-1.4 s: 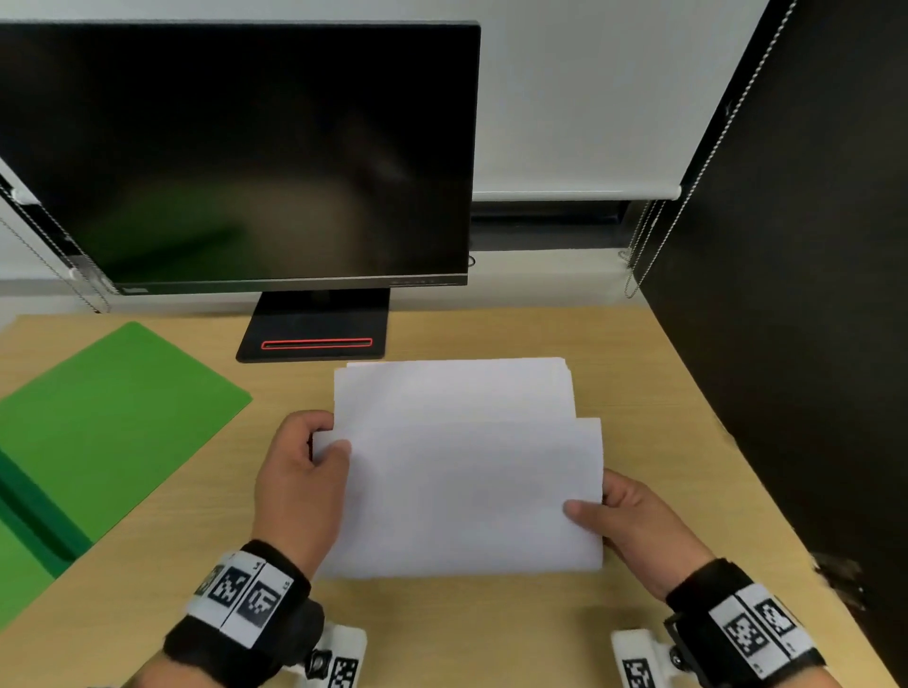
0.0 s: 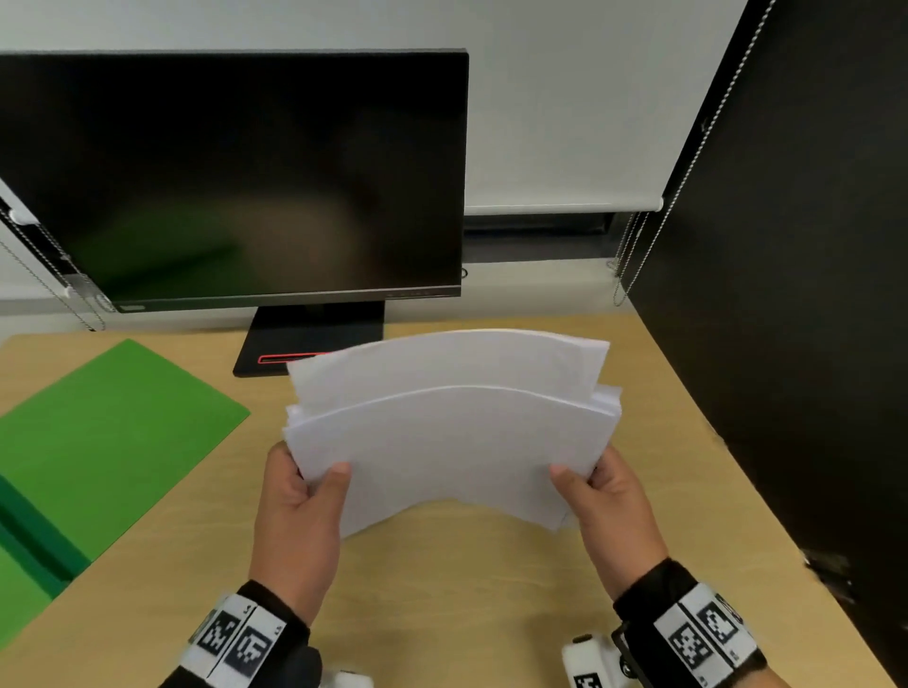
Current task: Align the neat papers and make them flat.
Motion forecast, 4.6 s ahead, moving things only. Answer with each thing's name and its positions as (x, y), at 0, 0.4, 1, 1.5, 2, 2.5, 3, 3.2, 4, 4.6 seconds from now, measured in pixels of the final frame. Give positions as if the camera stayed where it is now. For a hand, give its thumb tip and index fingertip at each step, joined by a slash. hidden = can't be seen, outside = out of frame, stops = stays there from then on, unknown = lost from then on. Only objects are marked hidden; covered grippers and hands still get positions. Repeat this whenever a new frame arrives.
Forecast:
stack of white papers: (454, 428) (457, 447) (461, 435) (464, 452) (465, 476) (465, 428) (460, 449) (463, 451) (464, 457) (452, 462)
left hand: (347, 458)/(332, 428) (334, 444)/(359, 407) (327, 434)/(342, 389) (324, 434)/(331, 422) (333, 444)/(339, 432) (339, 446)/(345, 410) (343, 483)/(348, 418) (345, 458)/(343, 409) (350, 451)/(331, 393) (353, 460)/(346, 414)
right hand: (558, 466)/(554, 430) (560, 435)/(591, 376) (619, 359)/(609, 357) (631, 412)/(617, 398) (568, 439)/(566, 397) (591, 423)/(585, 388) (572, 458)/(579, 398) (580, 431)/(629, 359) (571, 414)/(582, 365) (540, 383)/(557, 364)

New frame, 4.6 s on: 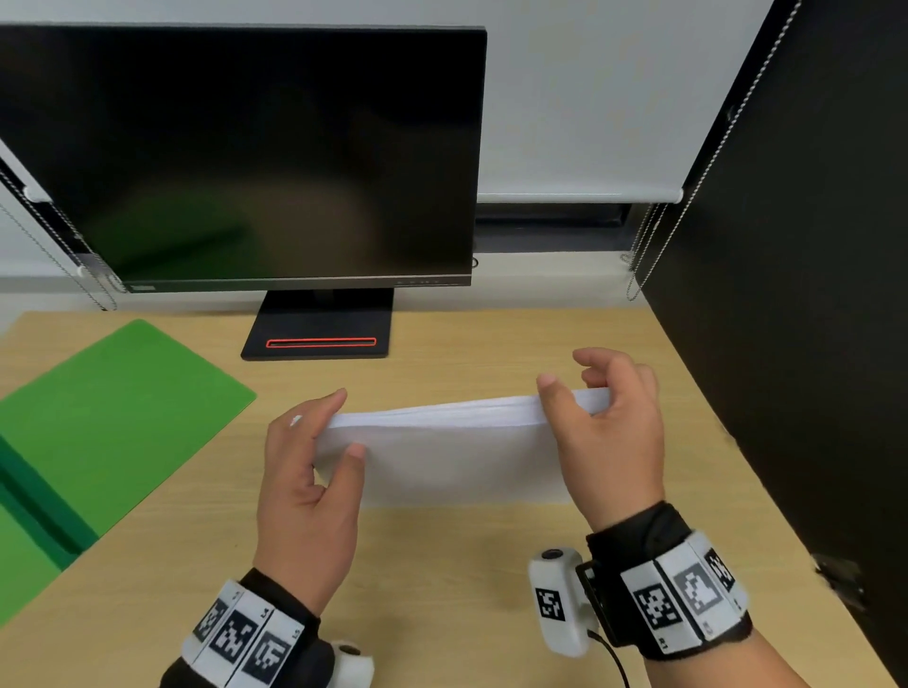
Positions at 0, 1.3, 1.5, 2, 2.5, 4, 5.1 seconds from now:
stack of white papers: (457, 452) (466, 444) (463, 441) (460, 445) (462, 435) (483, 416) (494, 424)
left hand: (357, 447)/(352, 400) (348, 452)/(361, 419) (346, 445)/(356, 413) (332, 429)/(339, 381) (497, 424)/(517, 361) (382, 362)/(400, 317) (411, 369)/(425, 364)
right hand: (550, 375)/(568, 357) (580, 445)/(576, 415) (578, 444)/(575, 414) (594, 430)/(578, 381) (592, 435)/(564, 401) (602, 376)/(588, 330) (645, 370)/(649, 386)

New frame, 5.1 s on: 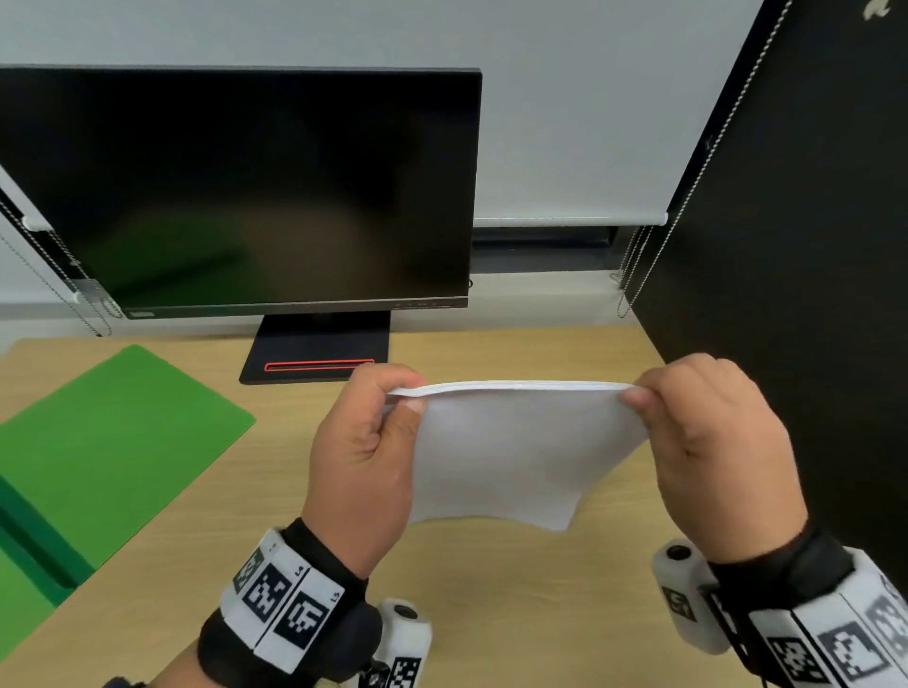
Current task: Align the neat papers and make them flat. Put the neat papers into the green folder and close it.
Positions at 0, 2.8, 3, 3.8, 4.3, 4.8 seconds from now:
stack of white papers: (499, 447) hidden hidden (273, 577) (278, 569) hidden
green folder: (94, 467) hidden hidden (148, 611) (39, 612) (214, 568)

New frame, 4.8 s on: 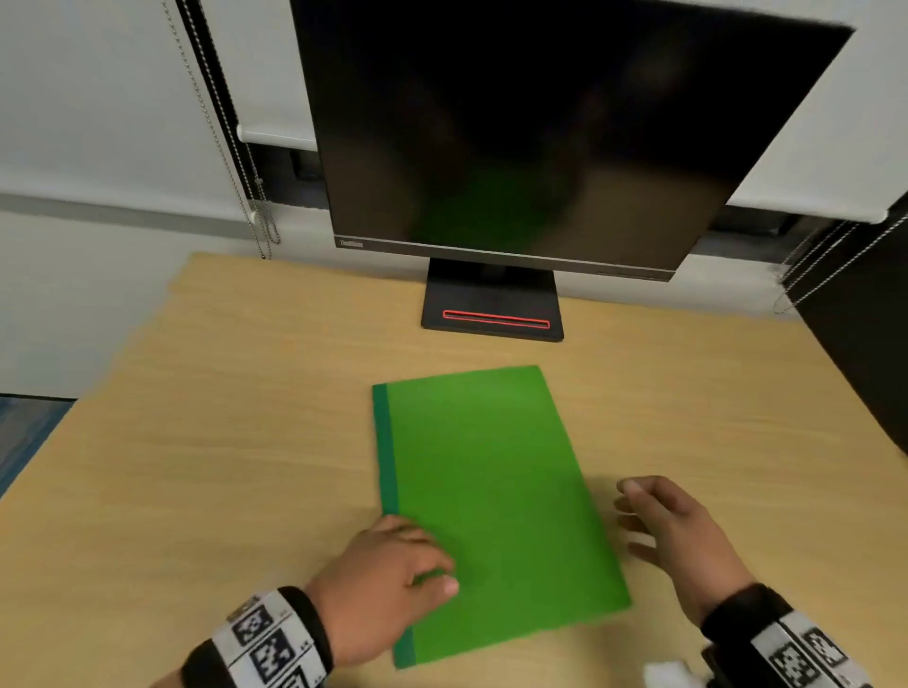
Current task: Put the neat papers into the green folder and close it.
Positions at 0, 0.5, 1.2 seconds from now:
green folder: (490, 504) (481, 506) (649, 496)
left hand: (463, 584)/(463, 563) (402, 539)/(404, 518) (441, 530)/(446, 512)
right hand: (625, 491)/(614, 500) (596, 514)/(591, 515) (767, 553)/(757, 549)

